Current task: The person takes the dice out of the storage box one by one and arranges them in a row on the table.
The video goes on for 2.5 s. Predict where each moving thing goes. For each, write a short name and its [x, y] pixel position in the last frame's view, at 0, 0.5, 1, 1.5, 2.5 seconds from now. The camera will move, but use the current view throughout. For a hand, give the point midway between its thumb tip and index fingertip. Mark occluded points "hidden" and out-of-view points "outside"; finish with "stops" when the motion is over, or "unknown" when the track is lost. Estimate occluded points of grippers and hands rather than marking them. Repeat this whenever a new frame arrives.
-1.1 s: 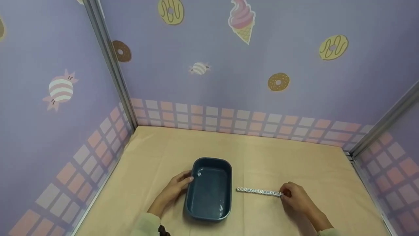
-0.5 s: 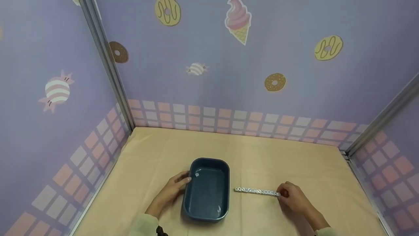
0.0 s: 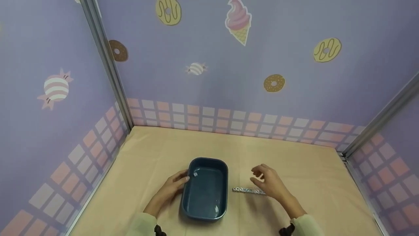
small white die: [195, 174] [195, 174] [196, 174] [196, 177] [281, 190]
right hand: [248, 173] [200, 164] [194, 170] [195, 174] [279, 186]

